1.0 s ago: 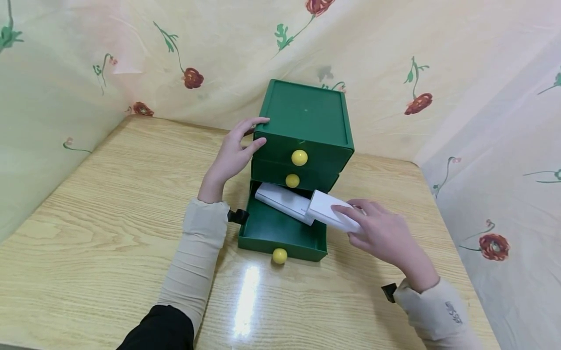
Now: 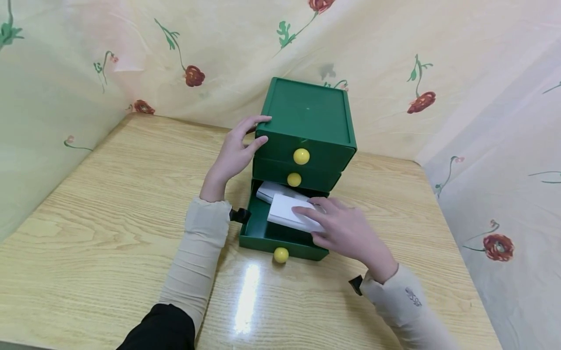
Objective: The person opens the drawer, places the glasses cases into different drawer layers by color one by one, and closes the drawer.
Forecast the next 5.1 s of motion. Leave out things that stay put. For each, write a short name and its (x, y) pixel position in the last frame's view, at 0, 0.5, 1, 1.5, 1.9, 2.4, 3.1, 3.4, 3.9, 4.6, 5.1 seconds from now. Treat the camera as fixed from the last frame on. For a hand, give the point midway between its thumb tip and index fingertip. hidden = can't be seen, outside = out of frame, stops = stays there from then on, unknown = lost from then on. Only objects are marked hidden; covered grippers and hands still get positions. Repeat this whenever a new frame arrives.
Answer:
white glasses case: (297, 214) (285, 215) (280, 216) (280, 216) (281, 214) (279, 219) (279, 221) (280, 221) (280, 221) (281, 221) (285, 213)
right hand: (312, 222) (299, 223) (293, 224) (293, 225) (295, 222) (294, 225) (293, 230) (293, 229) (293, 227) (302, 224) (303, 231)

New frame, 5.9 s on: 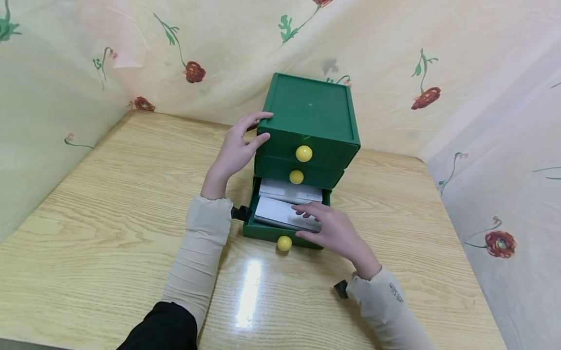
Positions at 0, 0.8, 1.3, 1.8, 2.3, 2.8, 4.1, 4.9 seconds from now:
green drawer with yellow knob: (287, 225) (287, 220) (288, 221) (288, 221) (288, 221) (288, 221) (287, 216) (289, 208)
right hand: (304, 223) (308, 222) (305, 240) (301, 250) (297, 250) (296, 246) (292, 237) (294, 225)

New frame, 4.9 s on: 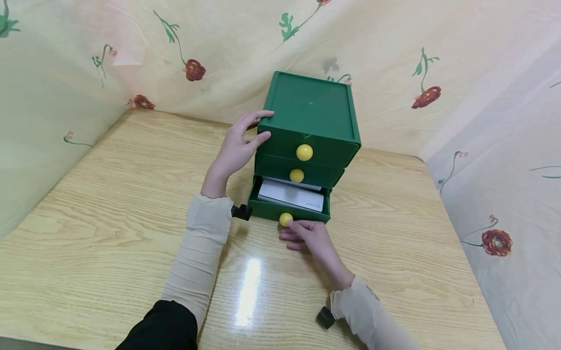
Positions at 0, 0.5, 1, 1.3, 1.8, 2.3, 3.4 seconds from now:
green drawer with yellow knob: (289, 207) (290, 202) (290, 200) (291, 198) (291, 195) (292, 191) (292, 189)
right hand: (294, 224) (295, 218) (296, 212) (297, 209) (297, 205) (299, 200) (300, 196)

